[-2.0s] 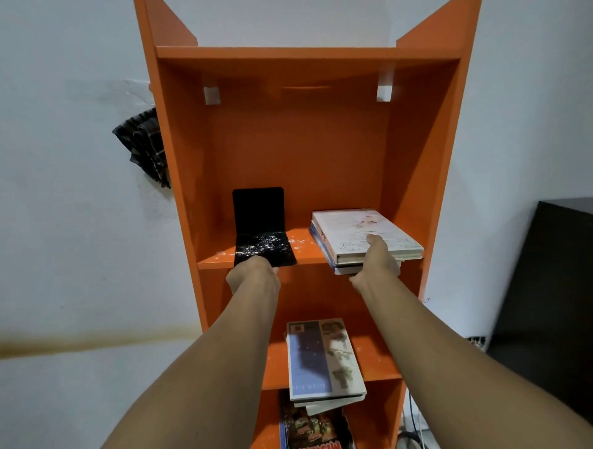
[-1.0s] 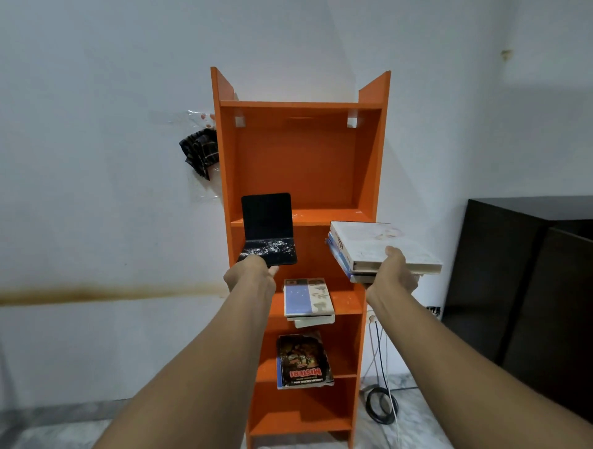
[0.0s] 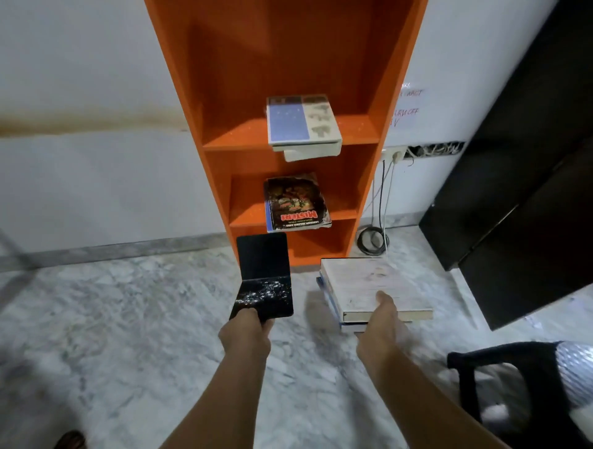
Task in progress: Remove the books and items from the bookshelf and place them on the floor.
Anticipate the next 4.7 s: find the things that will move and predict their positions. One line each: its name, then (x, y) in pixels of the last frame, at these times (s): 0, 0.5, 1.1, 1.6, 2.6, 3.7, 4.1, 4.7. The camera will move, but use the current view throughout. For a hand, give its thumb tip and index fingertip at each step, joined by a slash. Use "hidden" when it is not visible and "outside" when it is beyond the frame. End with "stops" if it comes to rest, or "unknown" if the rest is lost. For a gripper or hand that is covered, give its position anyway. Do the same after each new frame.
black metal bookend: (264, 277) (281, 325) stops
stack of books with white cover: (372, 291) (340, 325) (328, 317) stops
stack of books with blue and cream cover: (303, 123) (303, 123) (303, 123) (303, 123) (303, 123) (303, 123) (303, 123) (290, 136)
stack of worn Misteri magazines: (296, 203) (296, 203) (296, 203) (296, 203) (296, 203) (321, 199) (337, 174) (334, 181)
left hand: (256, 314)/(251, 313) (280, 348)/(278, 347) (284, 342)/(284, 344) (280, 342)/(282, 351) (259, 259)/(262, 263) (282, 174)/(283, 176) (309, 125)/(298, 143) (301, 150)/(280, 161)
right hand: (374, 288)/(373, 299) (340, 323)/(340, 334) (325, 326)/(328, 328) (325, 334)/(320, 343) (315, 251)/(309, 259) (316, 209)/(317, 208) (332, 187)/(330, 186) (336, 196)/(337, 194)

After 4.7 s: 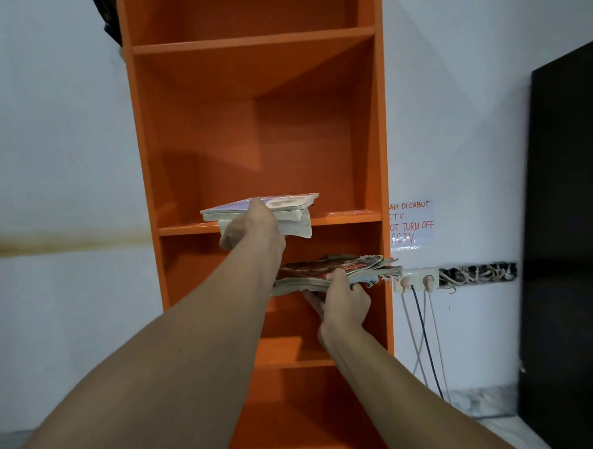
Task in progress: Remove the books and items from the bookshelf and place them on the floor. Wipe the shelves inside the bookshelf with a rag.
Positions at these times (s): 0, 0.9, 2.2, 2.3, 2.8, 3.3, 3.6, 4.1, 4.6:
stack of books with blue and cream cover: (264, 211) (159, 413) outside outside outside hidden hidden hidden hidden
stack of worn Misteri magazines: (332, 275) outside outside outside outside hidden hidden hidden hidden
black plaid rag: (108, 18) (108, 18) (108, 18) (108, 18) (108, 18) (108, 18) (108, 18) (108, 18) (127, 9)
left hand: (265, 200)/(242, 224) (135, 427)/(117, 437) outside outside outside (178, 442)/(172, 428) (17, 119)/(19, 116) outside outside
right hand: (326, 275)/(329, 275) outside/(369, 448) outside outside outside (255, 442)/(269, 423) (86, 115)/(111, 119) outside outside

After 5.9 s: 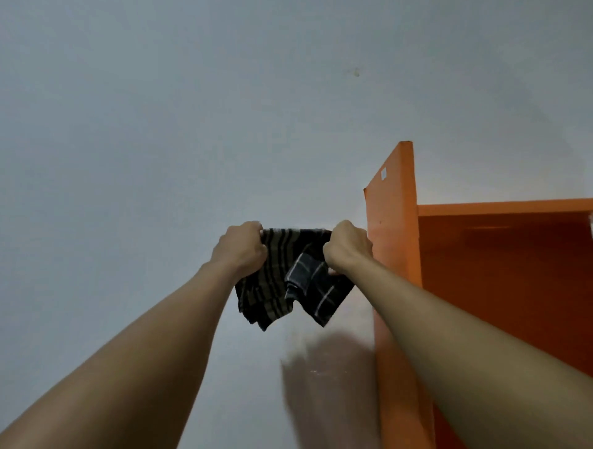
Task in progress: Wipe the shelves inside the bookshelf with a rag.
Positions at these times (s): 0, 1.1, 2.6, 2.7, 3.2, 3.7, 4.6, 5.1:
black plaid rag: (292, 273) outside (542, 358) (540, 347) (577, 366) (566, 348) (579, 444) outside
left hand: (250, 245)/(259, 242) outside outside outside outside/(578, 341) (570, 363)/(570, 359) outside outside
right hand: (343, 248)/(336, 242) outside outside outside outside outside outside outside

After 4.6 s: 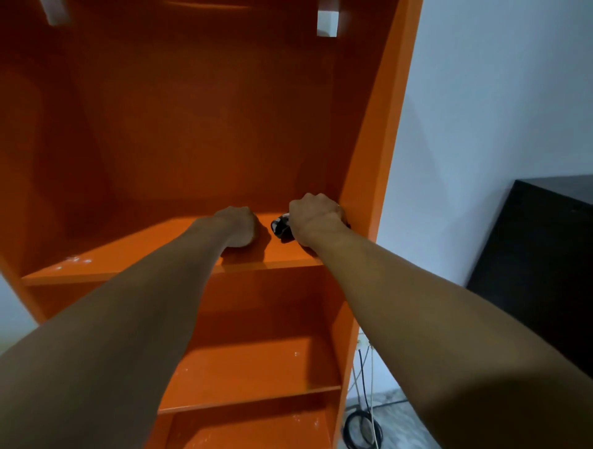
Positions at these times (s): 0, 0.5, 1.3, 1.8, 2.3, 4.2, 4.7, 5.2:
black plaid rag: (289, 228) (329, 258) (298, 226) (291, 204) (290, 201) (42, 324) (64, 297) (85, 272)
left hand: (250, 225)/(247, 229) (245, 232)/(242, 230) (244, 226)/(247, 224) (224, 217)/(248, 216) (190, 217)/(193, 226) unknown
right hand: (304, 221)/(304, 216) (322, 236)/(334, 241) (303, 233)/(304, 226) (280, 214)/(277, 207) (284, 208)/(281, 196) (55, 319)/(21, 308) unknown

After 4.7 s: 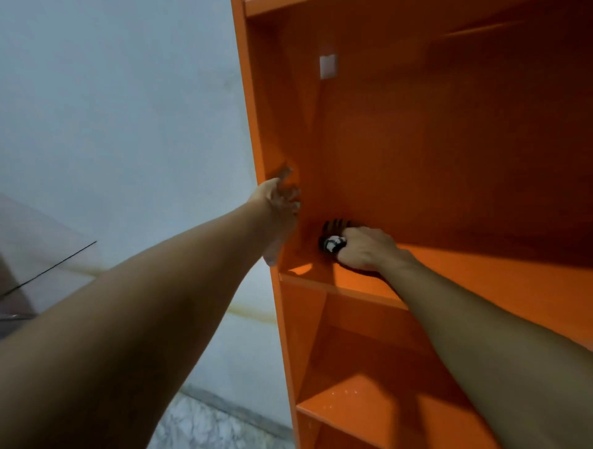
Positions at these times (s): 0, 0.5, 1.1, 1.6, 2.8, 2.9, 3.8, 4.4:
black plaid rag: (319, 304) (336, 286) (326, 277) (491, 304) (555, 427) (529, 416) outside (482, 393)

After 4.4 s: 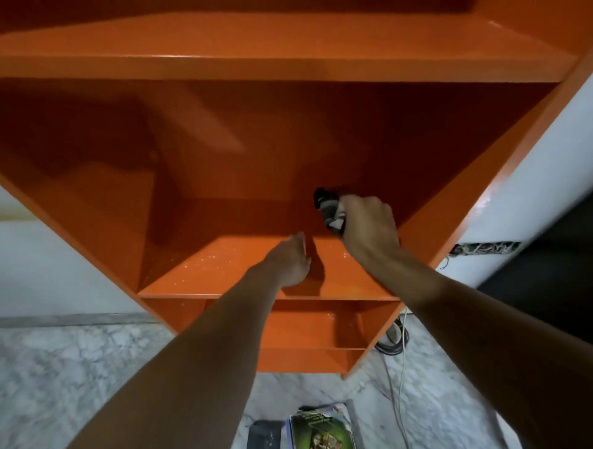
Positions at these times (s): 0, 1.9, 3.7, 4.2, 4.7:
black plaid rag: (332, 211) (322, 253) hidden hidden (180, 279)
left hand: (304, 259)/(296, 233) (267, 249)/(277, 234) unknown
right hand: (342, 217)/(339, 204) (313, 273)/(308, 248) unknown

